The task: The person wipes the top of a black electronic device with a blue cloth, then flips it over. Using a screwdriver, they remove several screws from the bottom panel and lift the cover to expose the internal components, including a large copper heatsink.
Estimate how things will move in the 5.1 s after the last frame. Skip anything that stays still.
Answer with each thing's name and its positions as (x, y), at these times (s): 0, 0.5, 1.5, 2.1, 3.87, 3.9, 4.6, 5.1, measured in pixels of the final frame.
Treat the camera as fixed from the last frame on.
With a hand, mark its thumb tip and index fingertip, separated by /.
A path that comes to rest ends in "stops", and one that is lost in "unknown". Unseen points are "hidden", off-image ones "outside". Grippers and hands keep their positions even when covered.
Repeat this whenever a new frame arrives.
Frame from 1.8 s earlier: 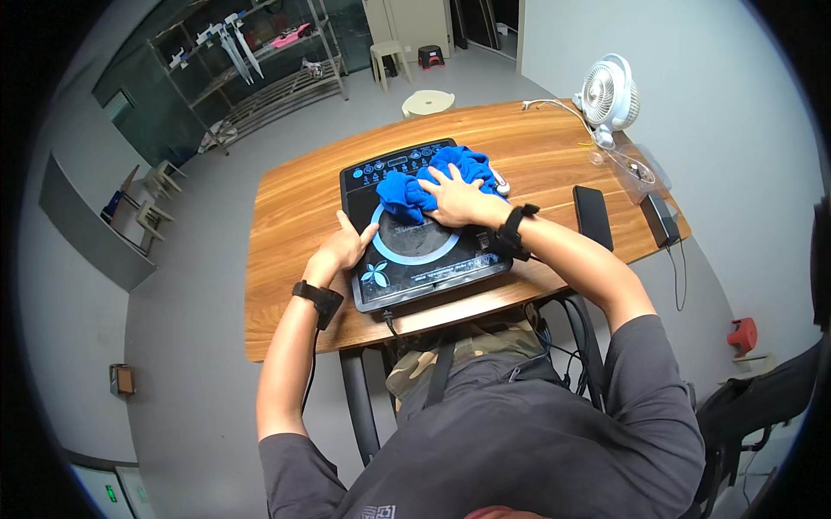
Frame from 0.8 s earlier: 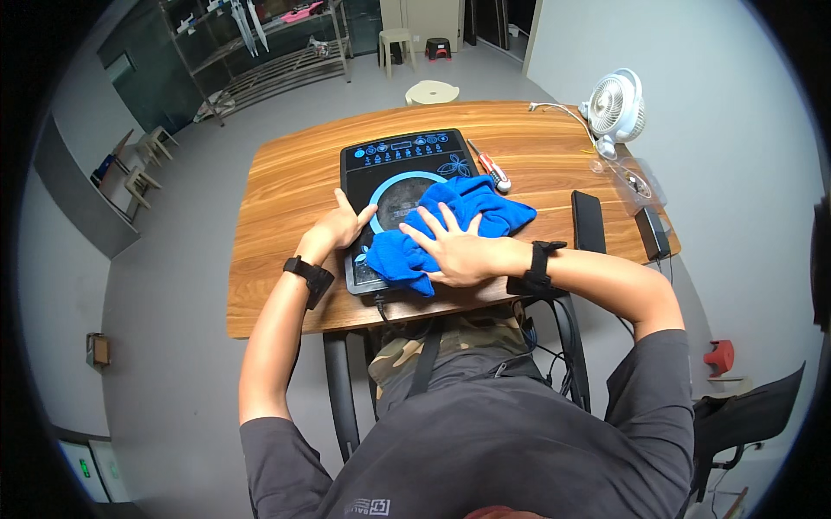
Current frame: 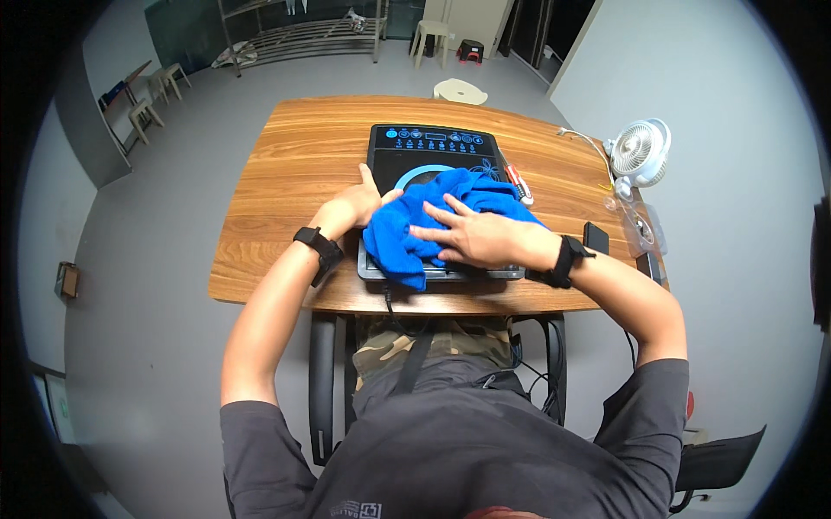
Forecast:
blue cloth: (439, 221) (417, 179) (543, 199) (552, 199) stops
black induction cooktop: (435, 201) (435, 201) (435, 201) (440, 202) (411, 168) (405, 166) (323, 179) (371, 200)
left hand: (399, 194)/(355, 165) (393, 203)/(391, 192) (394, 190)/(358, 167) (391, 190)/(356, 166) (377, 185)/(379, 165) (376, 180)/(378, 163) (263, 151)/(278, 148) (319, 194)/(309, 198)
right hand: (439, 259)/(411, 232) (432, 196)/(409, 177) (551, 211)/(546, 186) (497, 194)/(516, 206) (405, 101)/(426, 118) (393, 100)/(416, 116) (377, 187)/(379, 165) (418, 226)/(420, 197)

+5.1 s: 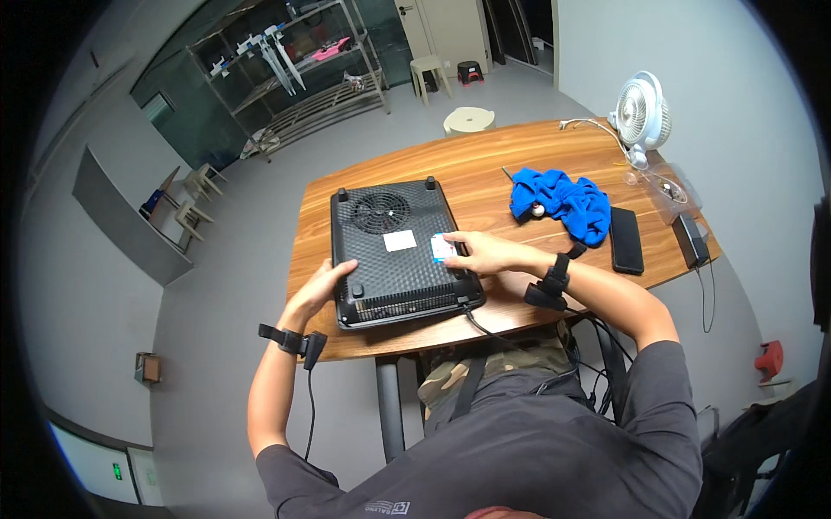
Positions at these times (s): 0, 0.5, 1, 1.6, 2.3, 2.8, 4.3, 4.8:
black induction cooktop: (400, 252) (437, 253) (441, 252) (449, 249) stops
red and white screwdriver: (532, 204) (532, 204) (532, 204) (532, 204) (532, 204) (510, 190) (514, 258) (519, 256)
left hand: (353, 260)/(350, 263) (393, 256)/(377, 286) (400, 253)/(376, 272) (404, 251)/(381, 263) (404, 256)/(378, 262) (404, 254)/(380, 261) (405, 254)/(374, 251) (404, 254)/(377, 261)
right hand: (443, 264)/(444, 237) (480, 270)/(480, 239) (482, 273)/(485, 241) (521, 202)/(509, 179) (553, 160)/(555, 146) (512, 202)/(526, 197) (518, 243)/(542, 237) (516, 238)/(543, 237)

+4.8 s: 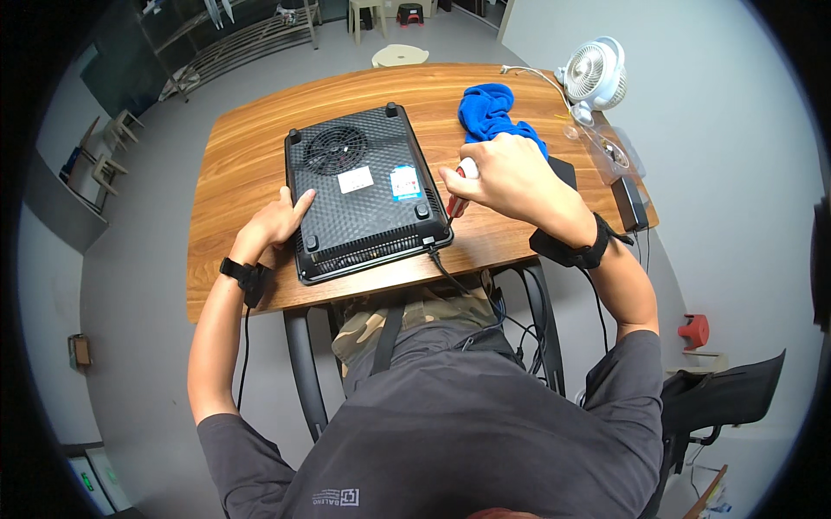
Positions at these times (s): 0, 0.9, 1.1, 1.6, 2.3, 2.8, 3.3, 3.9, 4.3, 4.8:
red and white screwdriver: (460, 191) (449, 184) (458, 182) (448, 178) stops
left hand: (313, 192)/(283, 201) (435, 205)/(433, 177) (445, 204)/(438, 182) (455, 211)/(446, 189) (447, 211)/(434, 195) (441, 213)/(429, 197) (443, 212)/(430, 195) (439, 211)/(432, 195) stops
right hand: (445, 175)/(476, 176) (441, 202)/(446, 171) (451, 202)/(453, 166) (439, 188)/(448, 163) (446, 192)/(450, 162) (437, 197)/(436, 165) (436, 192)/(437, 158) (430, 191)/(438, 156) (433, 188)/(438, 152) (430, 192)/(440, 160)

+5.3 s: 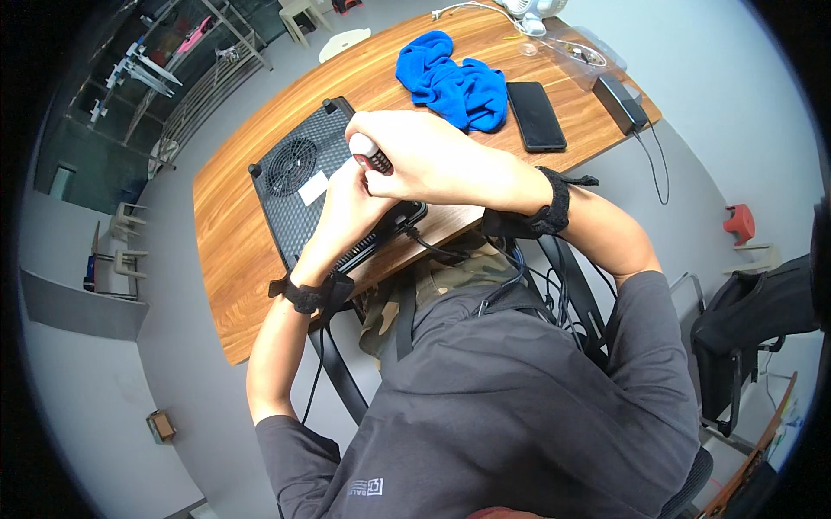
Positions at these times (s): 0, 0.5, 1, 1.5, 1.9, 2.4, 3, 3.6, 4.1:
red and white screwdriver: (373, 157) (372, 155) (380, 153) (396, 136) (408, 129) (413, 128) stops
left hand: (404, 184)/(388, 166) (399, 187)/(385, 174) (403, 186)/(391, 173) (407, 205)/(404, 198) (419, 204)/(416, 197) (418, 204)/(415, 194) (419, 202)/(417, 194) (426, 202)/(422, 200) (428, 205)/(424, 207)
right hand: (365, 178)/(365, 147) (369, 177)/(365, 138) (371, 172)/(363, 133) (378, 149)/(384, 112) (390, 136)/(398, 103) (397, 135)/(412, 105) (401, 132)/(409, 107) (400, 137)/(408, 103) (398, 139)/(403, 105)

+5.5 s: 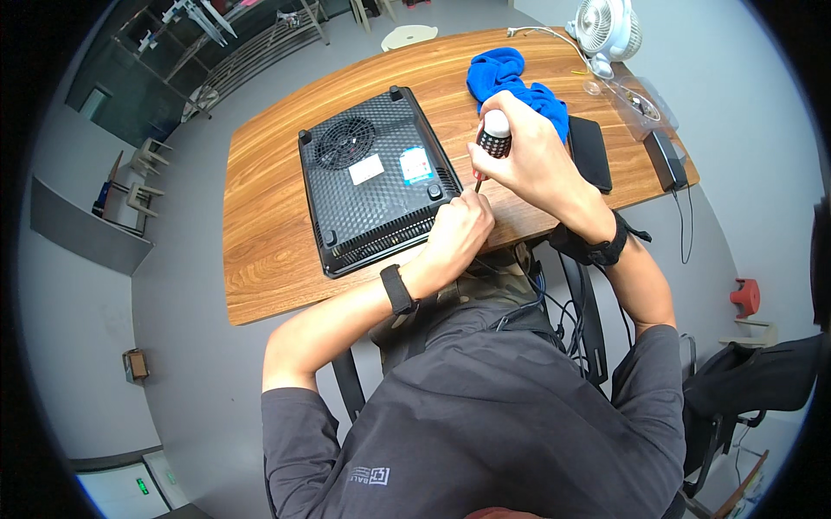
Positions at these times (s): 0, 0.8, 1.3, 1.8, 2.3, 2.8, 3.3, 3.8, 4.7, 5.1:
red and white screwdriver: (491, 144) (494, 152) (481, 154) (470, 159) (463, 157) (453, 160) (437, 163) (444, 166) stops
left hand: (469, 212)/(466, 210) (445, 201)/(442, 190) (465, 194)/(461, 180) (464, 196)/(458, 188) (464, 196)/(453, 184) (457, 193)/(446, 178) (468, 183)/(445, 167) (462, 188)/(453, 170) (472, 184)/(447, 178) (469, 181)/(449, 175)
right hand: (476, 146)/(491, 118) (473, 159)/(484, 125) (461, 165)/(470, 127) (454, 171)/(460, 134) (452, 166)/(452, 132) (455, 180)/(438, 133) (466, 153)/(474, 178) (462, 187)/(467, 205) (471, 193)/(468, 204) (469, 194)/(465, 204)

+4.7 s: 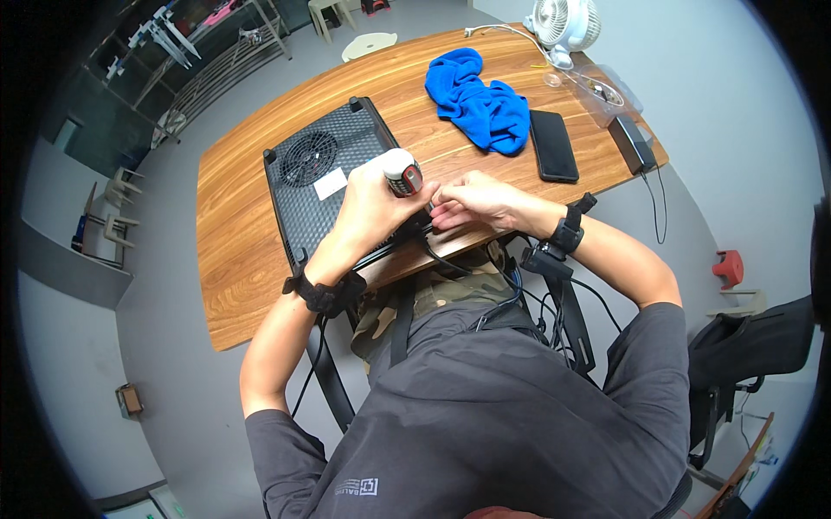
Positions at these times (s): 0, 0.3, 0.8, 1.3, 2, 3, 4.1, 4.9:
red and white screwdriver: (405, 178) (405, 178) (389, 170) (372, 160) (296, 164) (193, 254) (249, 238) (261, 256)
left hand: (435, 188)/(409, 184) (432, 185)/(411, 181) (416, 174)/(399, 177) (400, 157)/(392, 168) (323, 156)/(318, 169) (203, 239)/(201, 260) (274, 246)/(262, 243) (293, 267)/(277, 258)
right hand: (436, 196)/(435, 207) (435, 197)/(432, 208) (426, 211)/(424, 205) (434, 195)/(432, 193) (426, 164)/(427, 159) (272, 260)/(269, 257) (235, 265)/(243, 225) (252, 277)/(256, 246)

